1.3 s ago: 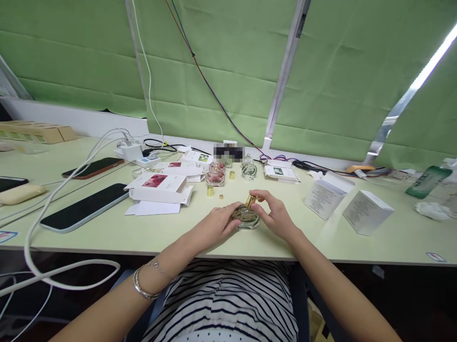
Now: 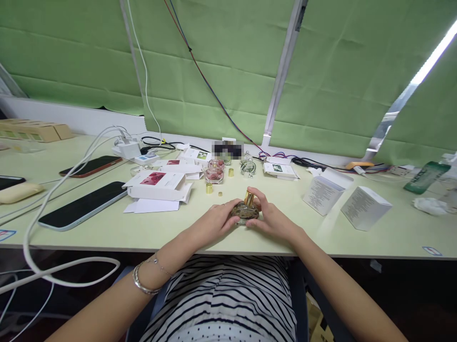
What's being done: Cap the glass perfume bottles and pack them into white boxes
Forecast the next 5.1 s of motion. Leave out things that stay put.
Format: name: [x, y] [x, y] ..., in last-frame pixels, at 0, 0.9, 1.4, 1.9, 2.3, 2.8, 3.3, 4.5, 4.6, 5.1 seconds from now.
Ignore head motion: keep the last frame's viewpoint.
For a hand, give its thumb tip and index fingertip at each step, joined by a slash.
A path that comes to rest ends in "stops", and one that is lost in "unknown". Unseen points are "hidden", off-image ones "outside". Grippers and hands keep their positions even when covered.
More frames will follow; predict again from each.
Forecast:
gold perfume cap: [248, 199] [249, 199] [249, 199] [249, 201] [247, 200] [248, 197] [249, 200] [263, 209] [264, 208] [252, 207]
white box with yellow flower picture: [324, 193] [324, 193] [324, 193] [324, 193] [324, 193] [323, 193] [262, 193] [245, 201] stops
left hand: [238, 218]/[245, 202] [238, 217]/[245, 203] [238, 217]/[245, 203] [238, 218]/[246, 204] [238, 216]/[244, 202] [240, 218]/[241, 202] [241, 222]/[240, 208] [238, 214]/[242, 201] [238, 214]/[245, 198] [234, 211]/[235, 210]
right hand: [249, 223]/[247, 189] [248, 222]/[247, 189] [249, 223]/[247, 190] [250, 223]/[246, 192] [252, 221]/[246, 191] [328, 197]/[334, 189] [270, 195]/[271, 187] [252, 219]/[266, 203] [253, 218]/[267, 204] [253, 218]/[254, 210]

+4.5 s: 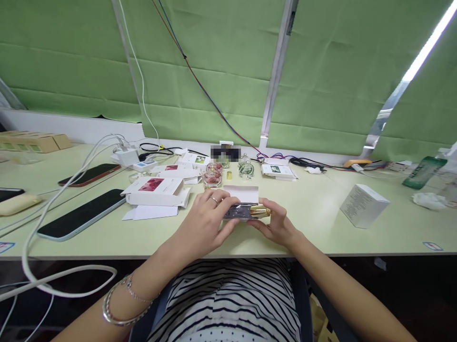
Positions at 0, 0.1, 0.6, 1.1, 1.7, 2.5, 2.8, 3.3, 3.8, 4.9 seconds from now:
round glass perfume bottle: [239, 211] [240, 210] [239, 210] [242, 210] [240, 208] [245, 201] hidden hidden hidden hidden
gold perfume cap: [261, 211] [261, 210] [250, 210] [251, 211] [244, 207] [245, 198] [248, 193] [255, 194] [262, 193] hidden
white box with yellow flower picture: [243, 204] [243, 204] [243, 207] [244, 207] [243, 207] [245, 206] [246, 204] [249, 202] [253, 204] [257, 204]
left hand: [236, 217]/[239, 204] [236, 217]/[242, 201] [233, 214]/[234, 214] [231, 215]/[250, 208] [230, 211]/[243, 206] [230, 208]/[225, 183] [230, 208]/[227, 184] [228, 213]/[227, 188] [230, 222]/[238, 204] [238, 227]/[245, 209]
right hand: [251, 221]/[263, 205] [251, 221]/[264, 206] [252, 220]/[252, 212] [252, 221]/[256, 207] [252, 220]/[258, 203] [254, 211]/[272, 193] [257, 205]/[268, 192] [263, 196]/[265, 186] [266, 196]/[272, 177] [258, 205]/[262, 185]

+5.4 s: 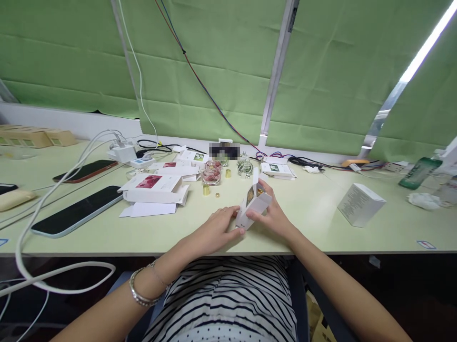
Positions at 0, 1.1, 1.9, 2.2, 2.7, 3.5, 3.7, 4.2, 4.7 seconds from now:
white box with yellow flower picture: [253, 206] [253, 214] [251, 214] [252, 215] [253, 217] [257, 217] [240, 206] stops
left hand: [244, 230]/[244, 210] [236, 230]/[242, 209] [230, 229]/[231, 208] [232, 232]/[232, 212] [231, 221]/[231, 214] [241, 234]/[239, 217] [236, 218]/[237, 201] [231, 209]/[232, 194] [232, 209]/[233, 193]
right hand: [247, 214]/[258, 179] [279, 196]/[271, 197] [264, 230]/[255, 204] [265, 232]/[256, 206] [266, 234]/[256, 207] [277, 208]/[263, 208] [260, 214]/[251, 198] [253, 214]/[263, 196] [260, 186]/[259, 194]

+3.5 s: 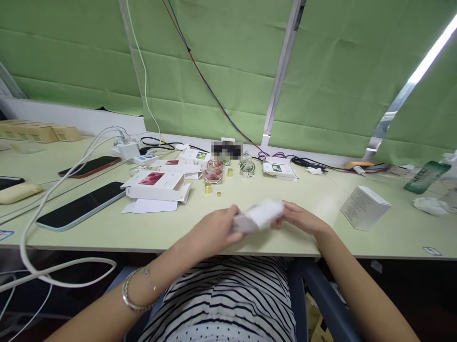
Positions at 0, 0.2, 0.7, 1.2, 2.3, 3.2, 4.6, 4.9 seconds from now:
white box with yellow flower picture: [258, 217] [241, 205] [243, 207] [243, 207] [242, 209] [242, 209] [352, 199] [350, 191]
white perfume box with printed text: [366, 208] [366, 208] [366, 208] [366, 208] [366, 208] [366, 208] [370, 196] [363, 189]
left hand: [242, 234]/[240, 217] [238, 217]/[239, 200] [232, 209]/[234, 193] [233, 208]/[235, 192] [228, 206]/[235, 195] [228, 205]/[235, 190] [236, 214]/[239, 196] [237, 221]/[243, 213]
right hand: [279, 209]/[265, 209] [261, 214]/[253, 198] [255, 214]/[265, 196] [262, 186]/[261, 194] [261, 195]/[254, 195] [261, 196]/[255, 196] [343, 200]/[375, 197] [337, 192]/[366, 190]

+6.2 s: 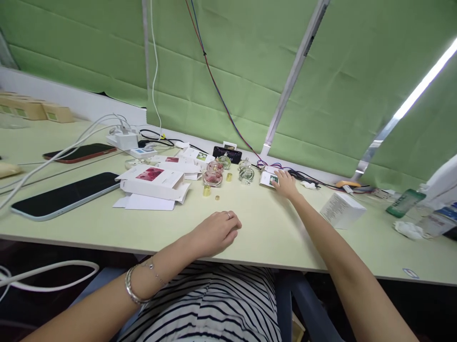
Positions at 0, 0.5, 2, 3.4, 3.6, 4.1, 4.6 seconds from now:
white box with green flower picture: [272, 179] [271, 179] [255, 227] [257, 225] stops
left hand: [236, 231]/[240, 231] [236, 231]/[240, 231] [244, 241]/[242, 210] [241, 237]/[240, 208] stops
right hand: [273, 181]/[274, 172] [272, 181]/[269, 170] [269, 250]/[263, 210] [271, 244]/[266, 214] [271, 244]/[266, 215] [270, 245]/[267, 214] [269, 245]/[265, 209]

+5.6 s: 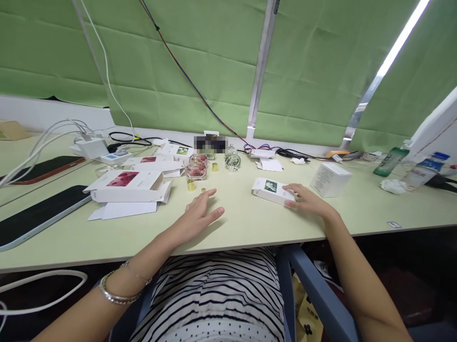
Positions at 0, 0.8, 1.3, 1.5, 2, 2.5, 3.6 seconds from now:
white box with green flower picture: [273, 190] [276, 188] [276, 188] [276, 188] [281, 186] [295, 180] [297, 171]
white cardboard insert: [270, 164] [266, 164] [254, 172] [248, 176] stops
left hand: [224, 208]/[217, 191] [223, 213]/[219, 196] [223, 216]/[220, 197] stops
right hand: [285, 203]/[281, 189] [269, 166]/[269, 163] unknown

